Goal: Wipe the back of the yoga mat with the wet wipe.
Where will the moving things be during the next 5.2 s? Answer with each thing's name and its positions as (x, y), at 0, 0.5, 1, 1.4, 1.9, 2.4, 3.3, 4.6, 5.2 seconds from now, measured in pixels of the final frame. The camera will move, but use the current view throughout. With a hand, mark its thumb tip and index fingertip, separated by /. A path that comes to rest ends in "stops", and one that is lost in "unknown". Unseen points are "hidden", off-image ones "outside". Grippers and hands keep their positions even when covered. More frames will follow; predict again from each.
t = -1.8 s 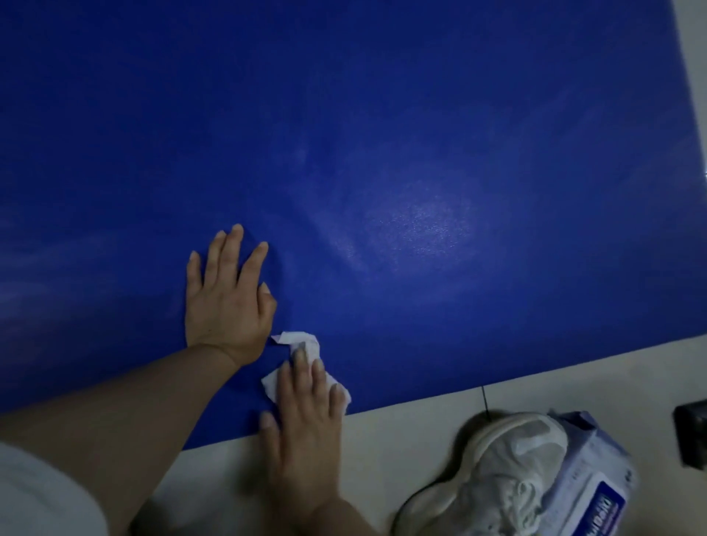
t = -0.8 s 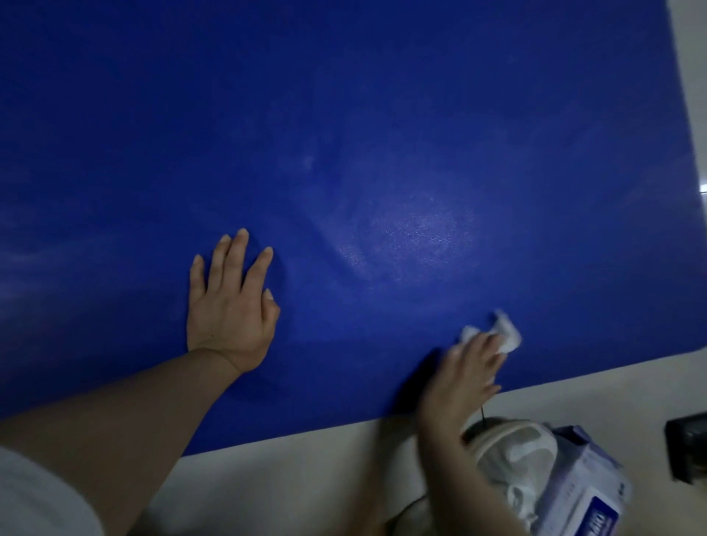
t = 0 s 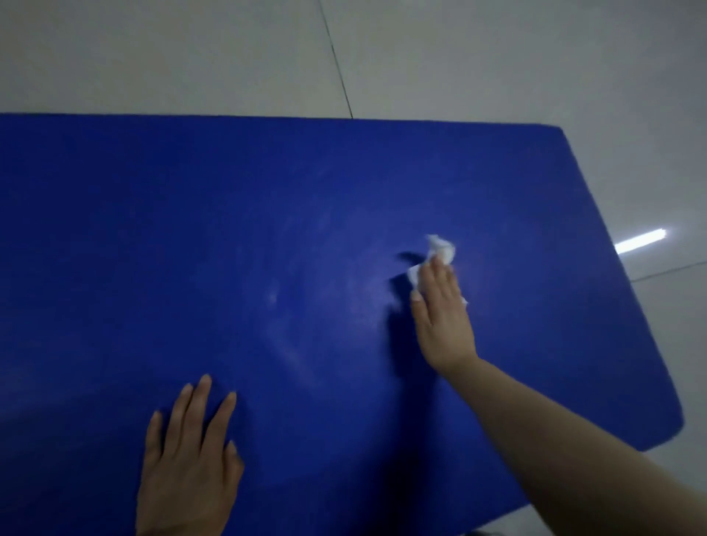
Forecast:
white wet wipe: (435, 265) (425, 278) (419, 274) (408, 125) (408, 123) (445, 132) hidden (416, 163) (505, 150)
left hand: (230, 423)/(227, 392) (319, 302)/(321, 290) (386, 154)/(371, 123) (389, 157)/(374, 120) (382, 166)/(366, 140) (377, 164)/(361, 144) stops
right hand: (414, 288)/(427, 258) (402, 297)/(408, 266) (396, 264)/(383, 264) (398, 124)/(382, 115) (392, 120)/(384, 108) (436, 135)/(423, 134) (454, 147)/(441, 120) (414, 162)/(410, 140) (491, 149)/(492, 129)

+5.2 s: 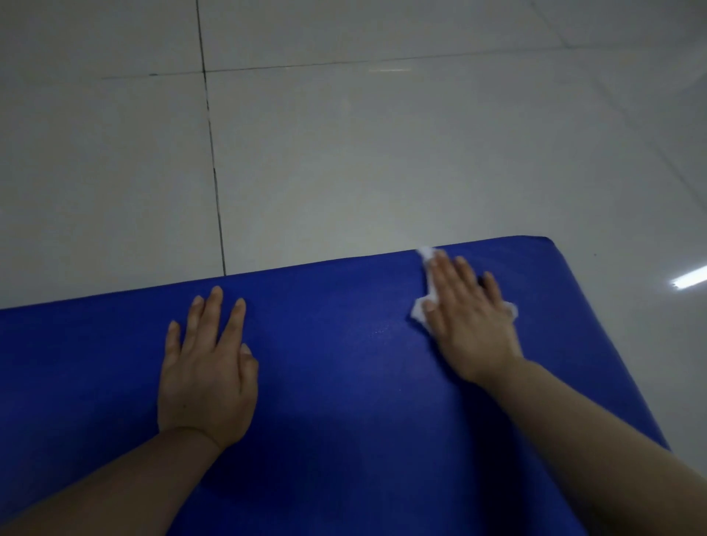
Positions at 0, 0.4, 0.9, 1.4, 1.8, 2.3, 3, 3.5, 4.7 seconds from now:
white wet wipe: (453, 296) (463, 294) (396, 366) (434, 280) (535, 276) (420, 359) (595, 377) (278, 449) (363, 520)
left hand: (239, 344)/(231, 305) (247, 352)/(238, 318) (301, 374)/(286, 333) (303, 373)/(286, 333) (304, 373)/(287, 334) (305, 374)/(288, 337) (266, 458)/(249, 391) (246, 490)/(223, 426) outside/(187, 533)
right hand: (428, 300)/(436, 259) (443, 296)/(452, 254) (366, 378)/(365, 334) (412, 279)/(408, 238) (511, 263)/(526, 235) (393, 366)/(398, 324) (558, 363)/(586, 334) (231, 492)/(244, 407) outside/(312, 471)

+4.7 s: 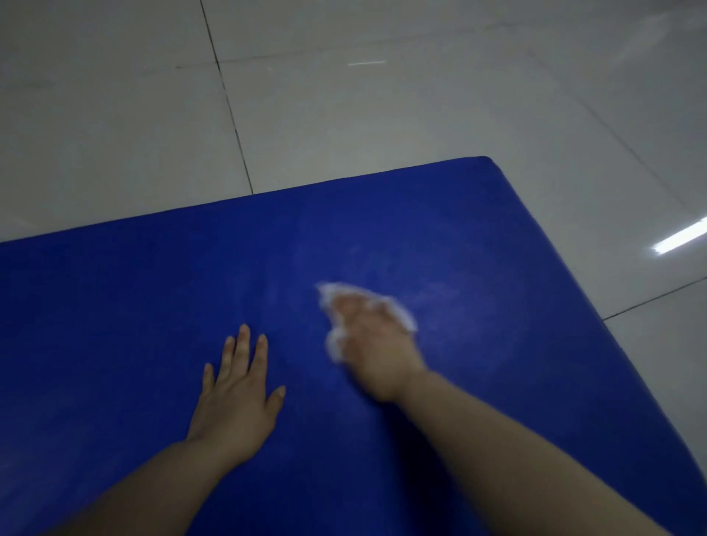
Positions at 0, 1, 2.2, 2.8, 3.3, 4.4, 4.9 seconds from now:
white wet wipe: (365, 318) (452, 291) (474, 329) (340, 423) (342, 514) (473, 409) (542, 407)
left hand: (282, 380)/(253, 329) (324, 393)/(278, 341) (300, 384)/(300, 334) (284, 394)/(295, 351) (278, 441)/(301, 413) (295, 459)/(315, 421) (329, 455)/(346, 410)
right hand: (337, 335)/(329, 297) (427, 302)/(424, 268) (446, 327)/(463, 297) (308, 459)/(303, 401) outside/(295, 490) (435, 427)/(445, 377) (504, 402)/(530, 369)

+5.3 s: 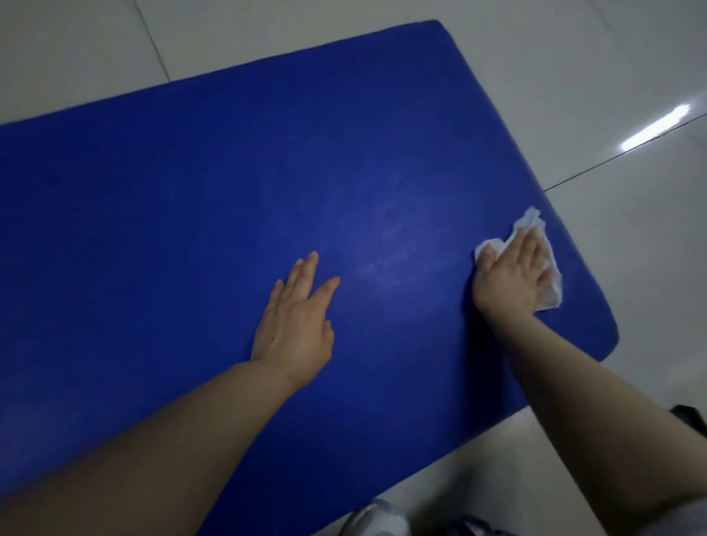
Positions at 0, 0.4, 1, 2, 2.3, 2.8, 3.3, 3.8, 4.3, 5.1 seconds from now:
white wet wipe: (525, 257) (547, 230) (568, 272) (597, 306) (466, 380) (418, 341) (312, 400) (288, 327) (199, 464) (302, 465)
left hand: (324, 311)/(332, 262) (367, 306)/(352, 247) (361, 304)/(349, 247) (329, 311)/(327, 260) (317, 335)/(311, 281) (247, 382)/(242, 327) (220, 385)/(228, 330) (156, 413)/(154, 352) (126, 445)/(118, 381) (164, 437)/(168, 371)
right hand: (492, 247)/(529, 228) (512, 216)/(535, 198) (539, 275)/(555, 246) (573, 308)/(604, 294) (436, 393)/(451, 348) (389, 356)/(397, 309) (300, 446)/(284, 397) (262, 367)/(256, 315) outside/(141, 488) (320, 505)/(271, 486)

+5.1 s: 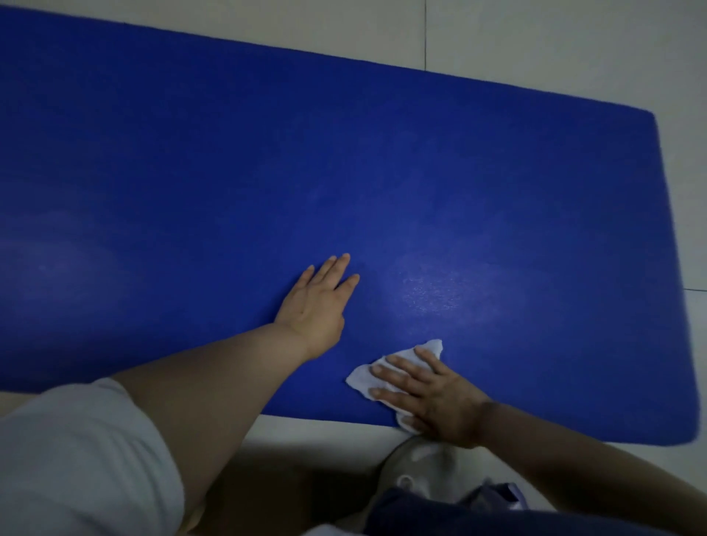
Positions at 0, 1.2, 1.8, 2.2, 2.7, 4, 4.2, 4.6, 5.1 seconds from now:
white wet wipe: (402, 378) (531, 379) (653, 401) (670, 354) (666, 309) (569, 96) (564, 88) (564, 88) (533, 115)
left hand: (336, 301)/(357, 261) (497, 268)/(523, 238) (530, 237)/(549, 210) (534, 229)/(544, 201) (554, 196)/(559, 174) (547, 199)/(554, 184) (549, 193)/(558, 177) (545, 154)/(558, 143) (543, 95)/(537, 93)
right hand: (404, 412)/(373, 380) (506, 354)/(556, 362) (649, 361)/(694, 389) (663, 319)/(697, 328) (655, 274)/(686, 278) (535, 85)/(535, 67) (575, 50)/(558, 41) (560, 178)/(567, 180) (539, 174)/(561, 173)

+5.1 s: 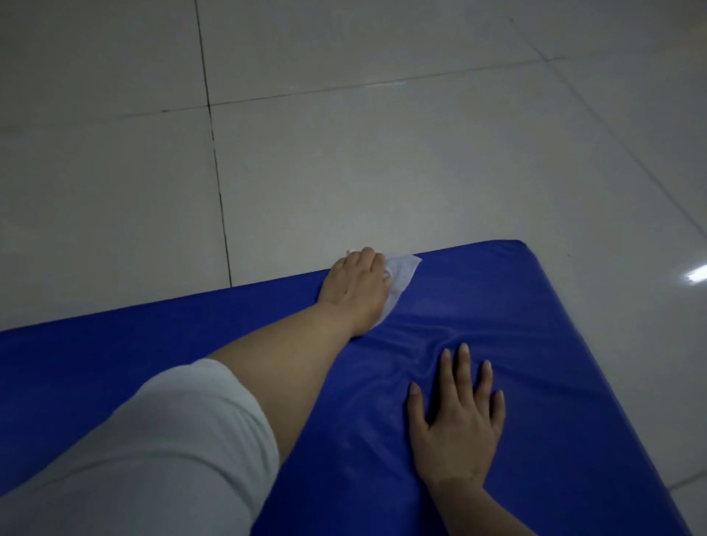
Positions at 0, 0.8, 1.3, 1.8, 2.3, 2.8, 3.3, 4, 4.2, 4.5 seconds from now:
white wet wipe: (387, 282) (276, 298) (74, 336) outside outside outside outside outside outside outside
left hand: (383, 270)/(379, 260) (265, 304)/(268, 277) (48, 346)/(59, 309) outside outside outside outside outside outside outside
right hand: (413, 384)/(444, 357) (186, 417)/(244, 377) (139, 422)/(190, 377) outside outside outside outside outside outside outside

